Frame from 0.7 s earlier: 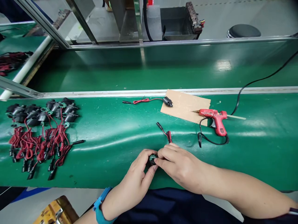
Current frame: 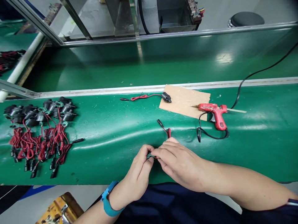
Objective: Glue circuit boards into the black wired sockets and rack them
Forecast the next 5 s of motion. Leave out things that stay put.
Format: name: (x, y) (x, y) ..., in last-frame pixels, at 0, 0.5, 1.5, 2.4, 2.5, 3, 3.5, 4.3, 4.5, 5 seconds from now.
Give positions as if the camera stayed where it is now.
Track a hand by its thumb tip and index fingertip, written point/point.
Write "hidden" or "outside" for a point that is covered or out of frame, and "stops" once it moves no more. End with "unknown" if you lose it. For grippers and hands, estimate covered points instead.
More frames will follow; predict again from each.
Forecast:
black socket with red wires and green circuit board: (150, 156) (151, 153) (148, 155) (146, 155) (146, 155) (142, 158) (143, 160) (145, 160) stops
left hand: (152, 156)/(156, 156) (153, 155)/(159, 155) (150, 154)/(152, 150) (149, 155)/(148, 145) (149, 156)/(149, 146) (147, 155)/(145, 146) (149, 158)/(146, 148) (150, 158)/(148, 149) stops
right hand: (162, 160)/(151, 158) (161, 161)/(151, 156) (160, 159)/(159, 163) (151, 151)/(151, 155) (152, 151)/(151, 155) outside/(151, 213) outside/(149, 204) outside/(147, 201) outside/(146, 201) outside/(147, 207)

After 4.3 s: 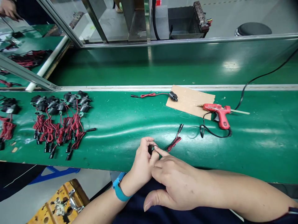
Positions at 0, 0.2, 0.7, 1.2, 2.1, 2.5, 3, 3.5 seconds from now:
black socket with red wires and green circuit board: (151, 149) (152, 149) (153, 150) (153, 151) (153, 152) (126, 148) (72, 198) outside
left hand: (156, 149)/(154, 141) (157, 149)/(154, 141) (157, 150)/(155, 142) (159, 151)/(155, 142) (157, 152)/(155, 143) (130, 146)/(134, 141) (69, 199)/(79, 187) outside
right hand: (141, 218)/(152, 183) (140, 216)/(152, 183) (143, 222)/(153, 187) (143, 221)/(154, 188) (140, 210)/(154, 187) (165, 149)/(166, 141) (97, 184)/(98, 180) outside

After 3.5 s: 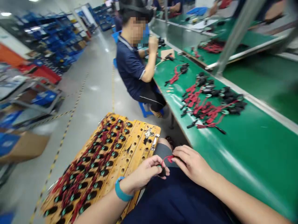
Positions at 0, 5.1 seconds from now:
black socket with red wires and green circuit board: (161, 170) outside
left hand: (165, 169)/(165, 168) (79, 222)/outside

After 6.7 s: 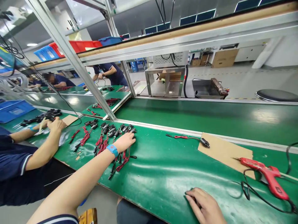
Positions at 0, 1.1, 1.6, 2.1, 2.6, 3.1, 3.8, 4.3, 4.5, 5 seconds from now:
black socket with red wires and green circuit board: (132, 132) (169, 184) (181, 196) (190, 207) (199, 221) (215, 188) (228, 163) (229, 165) stops
red hot glue gun: (266, 174) (266, 174) (266, 174) (266, 174) (266, 174) (260, 167) (289, 171) (259, 178) (253, 178) (256, 179)
left hand: (132, 141)/(134, 143) (176, 184)/(174, 188) (188, 198)/(184, 199) (188, 208)/(190, 203) (189, 197)/(189, 218) unknown
right hand: (189, 197)/(186, 196) (180, 191)/(183, 187) (191, 196)/(186, 194) (189, 197)/(193, 206) (197, 199)/(201, 195) (260, 169)/(264, 169) (284, 172)/(277, 175) (261, 186)/(257, 188) (258, 186)/(255, 188) (259, 186)/(256, 187)

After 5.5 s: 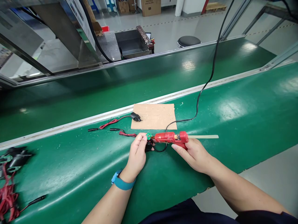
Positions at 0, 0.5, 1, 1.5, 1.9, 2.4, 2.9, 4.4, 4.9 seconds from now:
black socket with red wires and green circuit board: (149, 145) (150, 144) (151, 144) (151, 143) (148, 147) (133, 184) outside outside outside
red hot glue gun: (173, 138) (174, 140) (175, 142) (174, 142) (186, 121) stops
left hand: (147, 135)/(150, 140) (148, 136)/(152, 140) (150, 142)/(154, 141) (151, 142)/(153, 142) (144, 141)/(150, 144) (130, 171)/(137, 176) (105, 208)/(114, 218) outside/(115, 218) outside/(108, 220)
right hand: (175, 146)/(174, 147) (175, 148)/(173, 147) (176, 150)/(179, 153) (175, 149)/(176, 150) (185, 129)/(180, 124) (152, 170)/(144, 158) (137, 160)/(141, 161) outside outside

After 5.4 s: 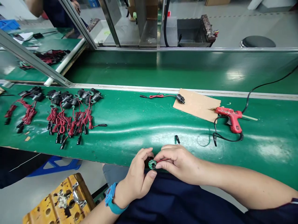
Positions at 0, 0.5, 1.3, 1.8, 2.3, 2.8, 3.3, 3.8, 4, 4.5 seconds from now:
black socket with red wires and green circuit board: (151, 164) (150, 161) (151, 161) (152, 162) (151, 160) (149, 160) (149, 158) (144, 152) stops
left hand: (154, 172)/(151, 150) (153, 168)/(149, 154) (152, 164)/(154, 150) (154, 166)/(157, 153) (155, 162)/(157, 149) (153, 161)/(153, 144) (153, 159)/(153, 156) (149, 151)/(148, 153) (149, 154)/(148, 154) (148, 154)/(148, 156)
right hand: (155, 165)/(155, 165) (157, 162)/(155, 160) (158, 164)/(159, 164) (160, 163)/(165, 169) (158, 163)/(161, 167) (153, 169)/(151, 157) (151, 162)/(151, 158) outside/(155, 183) outside/(155, 186) outside/(154, 184)

